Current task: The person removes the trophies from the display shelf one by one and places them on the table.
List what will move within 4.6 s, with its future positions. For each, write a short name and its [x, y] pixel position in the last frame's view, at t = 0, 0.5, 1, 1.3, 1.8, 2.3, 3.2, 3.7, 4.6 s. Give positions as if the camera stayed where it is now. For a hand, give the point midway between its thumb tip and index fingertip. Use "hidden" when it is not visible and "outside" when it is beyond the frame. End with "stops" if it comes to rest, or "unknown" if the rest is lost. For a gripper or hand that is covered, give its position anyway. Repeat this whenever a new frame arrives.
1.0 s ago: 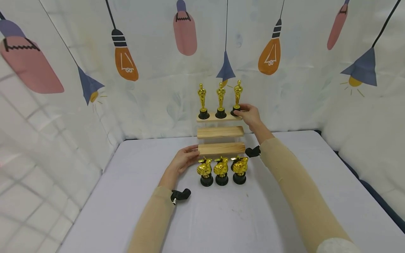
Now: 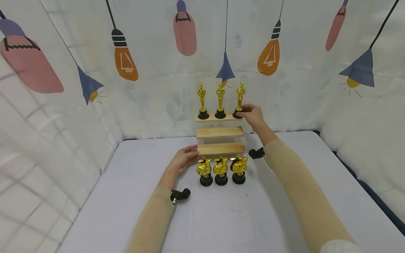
gold figure statuette on black base: [240, 101] [242, 102] [244, 105] [245, 106] [242, 114] [241, 119] [237, 127] [233, 134] [226, 153]
right hand: [233, 109] [235, 110] [237, 113] [238, 115] [236, 124] [234, 131] [229, 140] [226, 147] [218, 168]

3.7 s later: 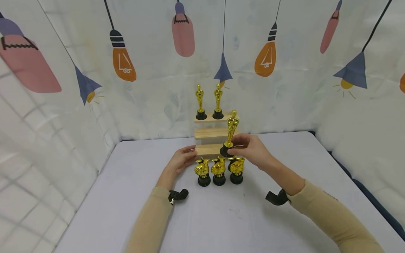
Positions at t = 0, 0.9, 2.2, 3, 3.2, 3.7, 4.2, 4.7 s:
gold figure statuette on black base: [230, 134] [224, 153] [209, 178] [206, 187] stops
right hand: [224, 147] [216, 168] [203, 190] [199, 198] stops

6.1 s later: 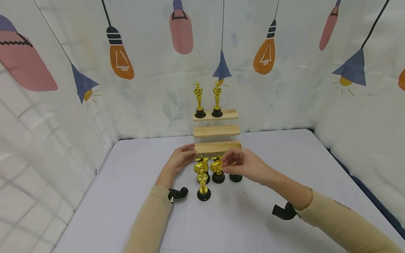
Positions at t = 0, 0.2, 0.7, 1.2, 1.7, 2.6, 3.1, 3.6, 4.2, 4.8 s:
right hand: [216, 168] [218, 159] [222, 136] [219, 124] [220, 117] [217, 111] [217, 106] [216, 107] [212, 108] [211, 108]

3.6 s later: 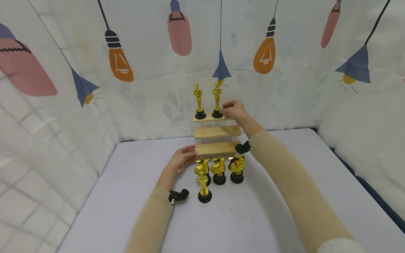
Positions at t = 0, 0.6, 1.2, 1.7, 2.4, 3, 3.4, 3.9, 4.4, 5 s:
gold figure statuette on black base: [217, 100] [217, 101] [217, 101] [218, 102] [217, 104] [217, 103] [217, 111] [219, 122] [218, 131] [219, 138]
right hand: [216, 108] [212, 109] [211, 109] [211, 110] [211, 113] [210, 113] [211, 121] [212, 131] [211, 143] [212, 150]

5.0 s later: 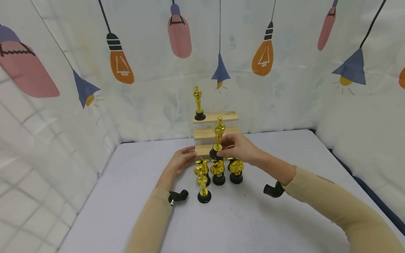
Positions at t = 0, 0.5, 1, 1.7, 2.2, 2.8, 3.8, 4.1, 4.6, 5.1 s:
gold figure statuette on black base: [218, 138] [221, 148] [222, 159] [222, 171] [220, 179] [219, 184] stops
right hand: [211, 150] [214, 160] [216, 172] [216, 183] [215, 191] [214, 194] [215, 195] [216, 195] [220, 192] [227, 186]

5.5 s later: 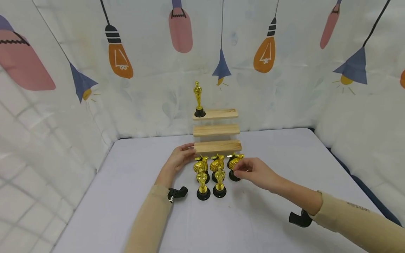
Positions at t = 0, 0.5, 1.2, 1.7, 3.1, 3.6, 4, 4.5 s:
right hand: [229, 174] [227, 145] [216, 123] [211, 113] [201, 109] [196, 108] stops

